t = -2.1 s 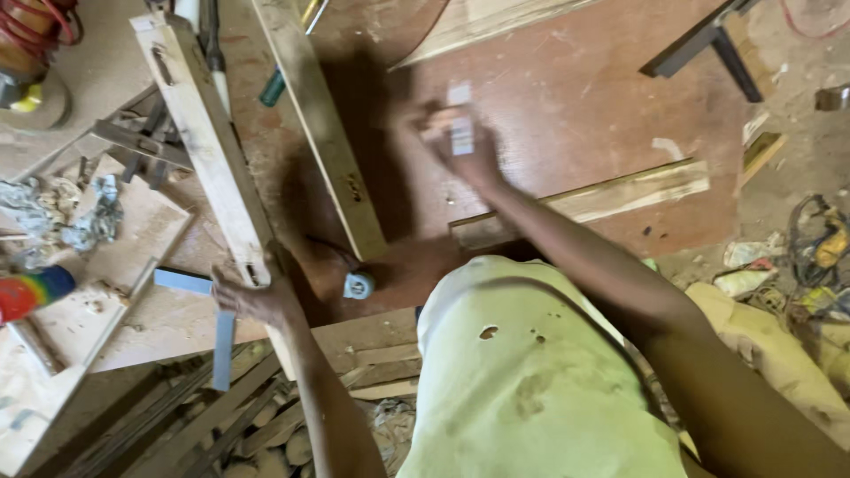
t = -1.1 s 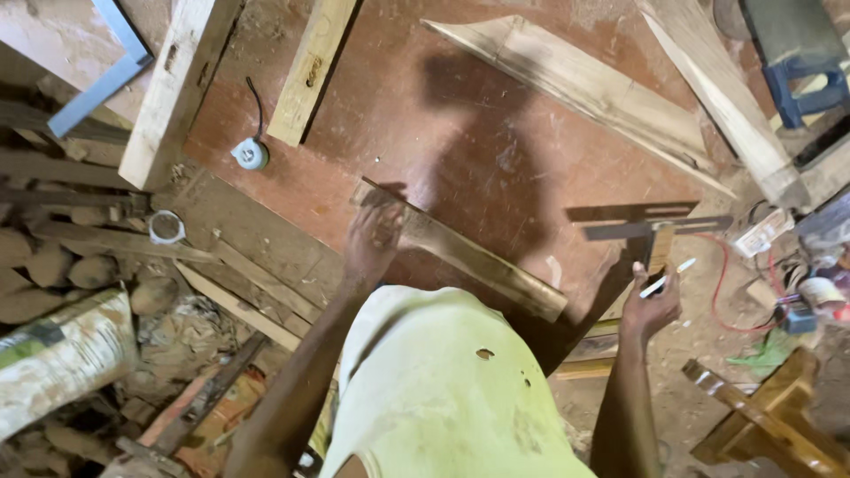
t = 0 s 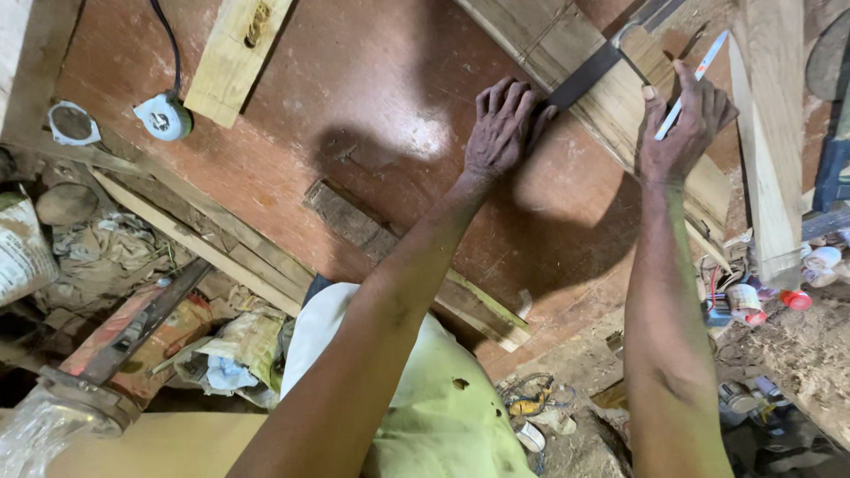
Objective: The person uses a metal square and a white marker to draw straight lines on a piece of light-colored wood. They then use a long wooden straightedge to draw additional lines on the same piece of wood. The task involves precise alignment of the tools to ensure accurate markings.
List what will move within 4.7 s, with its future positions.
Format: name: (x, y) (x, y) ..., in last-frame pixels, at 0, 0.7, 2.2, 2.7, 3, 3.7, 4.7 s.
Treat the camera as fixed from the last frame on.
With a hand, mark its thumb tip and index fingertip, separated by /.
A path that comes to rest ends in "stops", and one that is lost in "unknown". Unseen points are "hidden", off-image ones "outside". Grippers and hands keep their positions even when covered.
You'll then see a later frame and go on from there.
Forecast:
white marker pen: (692, 85) (681, 80) (688, 77) (688, 79) (687, 78) (684, 80) (668, 97)

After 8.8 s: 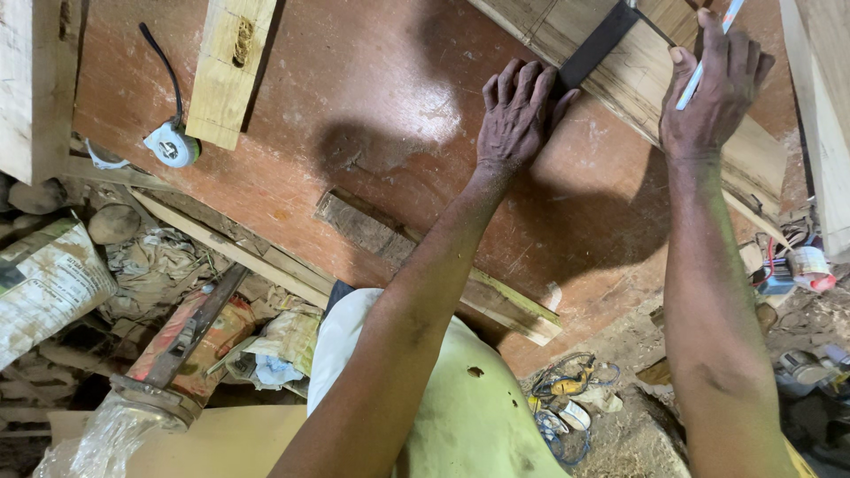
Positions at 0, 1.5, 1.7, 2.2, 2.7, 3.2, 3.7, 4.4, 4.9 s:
white marker pen: (711, 52) hidden (726, 59) (722, 64) (725, 65) (724, 62) (717, 69) (711, 73) (708, 74)
metal bevel square with wooden handle: (623, 19) (639, 24) (635, 30) (629, 32) (633, 33) (630, 33) (625, 37) (620, 42) (620, 42)
left hand: (569, 97)/(548, 65) (572, 107)/(566, 68) (574, 110)/(556, 77) (576, 111)/(554, 78) (577, 112)/(554, 80) (576, 108)/(552, 83) (572, 109)/(550, 83) (571, 113)/(546, 87) (571, 115)/(546, 89)

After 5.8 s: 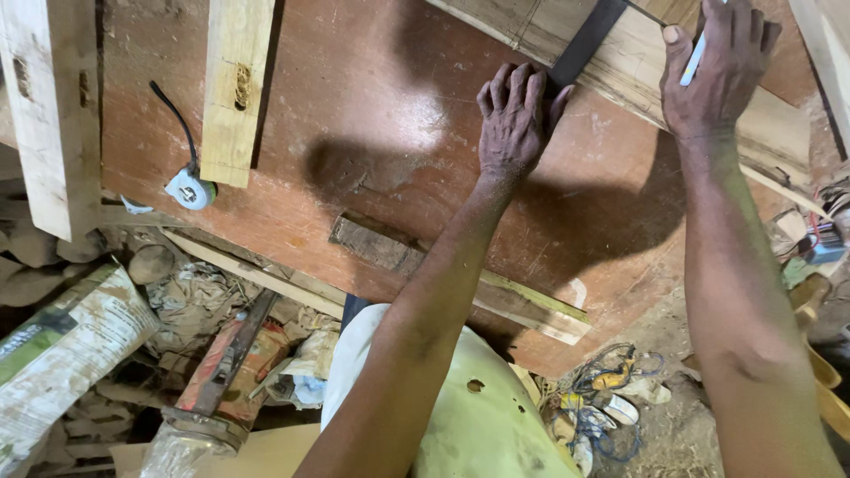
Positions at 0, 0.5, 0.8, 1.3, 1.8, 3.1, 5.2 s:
white marker pen: (705, 29) (705, 25) (707, 19) (712, 6) (703, 14) (674, 52) hidden
metal bevel square with wooden handle: (606, 13) (609, 3) (611, 3) (617, 1) (615, 2) (606, 33) (583, 56)
left hand: (566, 94)/(540, 74) (567, 92)/(541, 68) (568, 89)/(542, 65) (570, 90)/(543, 66) (568, 91)/(541, 68) (556, 103)/(563, 121) (561, 98)/(555, 122)
right hand: (680, 40)/(706, 2) (668, 42)/outside (663, 37)/(699, 0) (651, 20)/outside (649, 23)/outside (636, 38)/(694, 4) unknown

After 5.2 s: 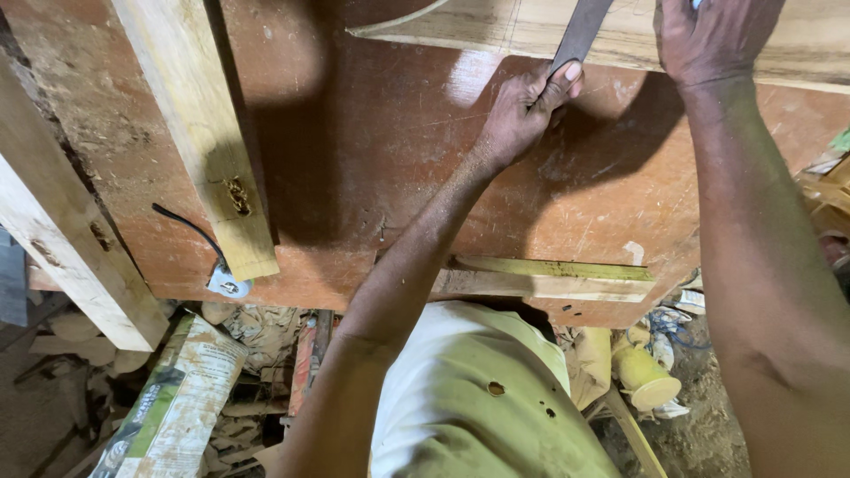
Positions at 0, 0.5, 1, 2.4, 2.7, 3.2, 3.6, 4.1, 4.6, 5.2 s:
metal bevel square with wooden handle: (590, 13) (595, 11) outside outside outside outside outside outside outside outside
left hand: (574, 76)/(575, 97) (571, 73)/(570, 96) (566, 73)/(582, 73) (562, 57)/(562, 60) (560, 54)/(566, 55) (563, 54)/(566, 62) (559, 56)/(568, 60) (560, 55)/(569, 58) (559, 55)/(564, 49) (564, 56)/(557, 48)

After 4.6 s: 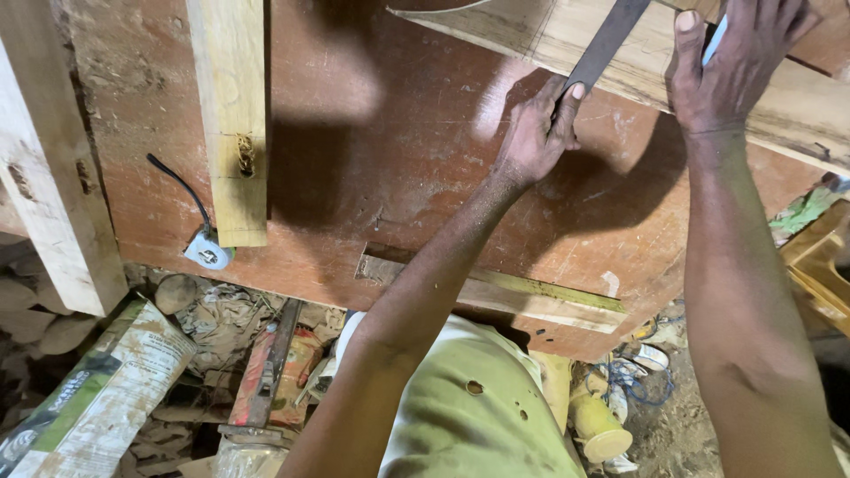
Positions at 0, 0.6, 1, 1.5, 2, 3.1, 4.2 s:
white marker pen: (722, 28) (723, 29) (729, 28) outside outside outside outside
metal bevel square with wooden handle: (627, 13) (630, 11) (634, 9) (630, 2) (627, 5) outside outside
left hand: (576, 93)/(578, 89) (582, 93)/(572, 87) (575, 108)/(556, 81) (717, 88)/(725, 18) (756, 31)/outside outside (719, 10)/outside
right hand: (691, 27)/outside (691, 28)/outside (699, 24)/outside (698, 29)/outside (724, 11)/outside outside outside

